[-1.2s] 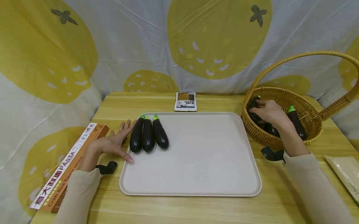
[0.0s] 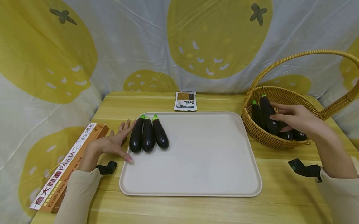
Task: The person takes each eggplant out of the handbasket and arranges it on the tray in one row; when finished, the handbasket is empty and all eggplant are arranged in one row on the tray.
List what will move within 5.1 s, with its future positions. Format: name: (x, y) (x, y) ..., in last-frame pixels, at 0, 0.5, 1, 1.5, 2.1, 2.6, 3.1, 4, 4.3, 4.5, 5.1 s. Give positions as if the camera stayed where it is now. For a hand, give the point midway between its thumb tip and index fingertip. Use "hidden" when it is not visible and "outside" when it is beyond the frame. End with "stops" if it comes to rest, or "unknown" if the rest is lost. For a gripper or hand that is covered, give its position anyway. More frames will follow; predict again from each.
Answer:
dark purple eggplant with small green stem: (269, 115) (272, 123) (237, 125) (196, 125) (174, 129) (171, 130) stops
right hand: (269, 108) (271, 118) (237, 122) (193, 124) (169, 126) stops

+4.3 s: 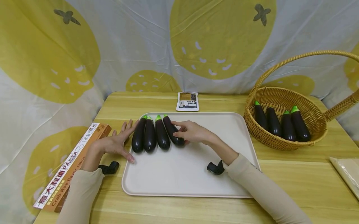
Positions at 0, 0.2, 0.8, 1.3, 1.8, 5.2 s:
right hand: (168, 128) (168, 129) (169, 128) (186, 120) (232, 113) unknown

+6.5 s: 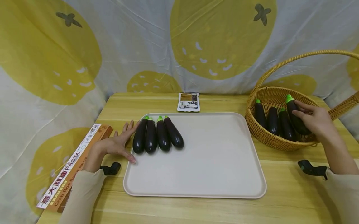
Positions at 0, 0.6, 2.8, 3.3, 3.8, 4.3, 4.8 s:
dark purple eggplant with light green cap: (297, 116) (291, 124) (185, 129) (185, 132) (185, 133) (190, 132) (191, 132)
right hand: (292, 104) (281, 111) (177, 120) (175, 123) (178, 126) (181, 126) (183, 127)

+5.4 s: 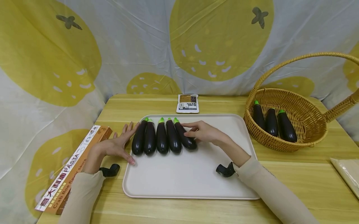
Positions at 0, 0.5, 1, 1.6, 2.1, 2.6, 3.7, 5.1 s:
right hand: (179, 130) (179, 129) (179, 130) (179, 130) (181, 128) (198, 117) (282, 108) (281, 119)

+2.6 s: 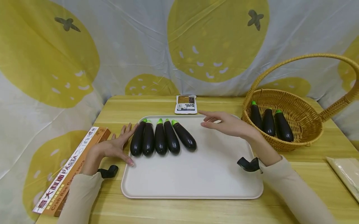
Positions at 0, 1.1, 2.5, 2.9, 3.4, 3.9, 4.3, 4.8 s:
dark purple eggplant with green cap: (284, 126) (284, 126) (283, 127) (283, 126) (286, 117) (274, 122) (245, 129) (211, 129)
right hand: (196, 118) (279, 108) (278, 119) (279, 118) (281, 107) (267, 111) (236, 120) (202, 121)

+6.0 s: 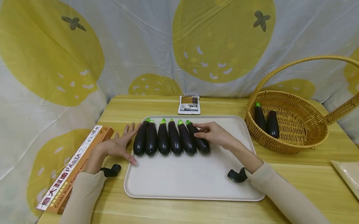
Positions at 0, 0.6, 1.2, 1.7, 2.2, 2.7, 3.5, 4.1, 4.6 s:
right hand: (190, 130) (189, 128) (188, 128) (189, 127) (197, 121) (234, 111) (274, 114) (271, 116) (271, 118)

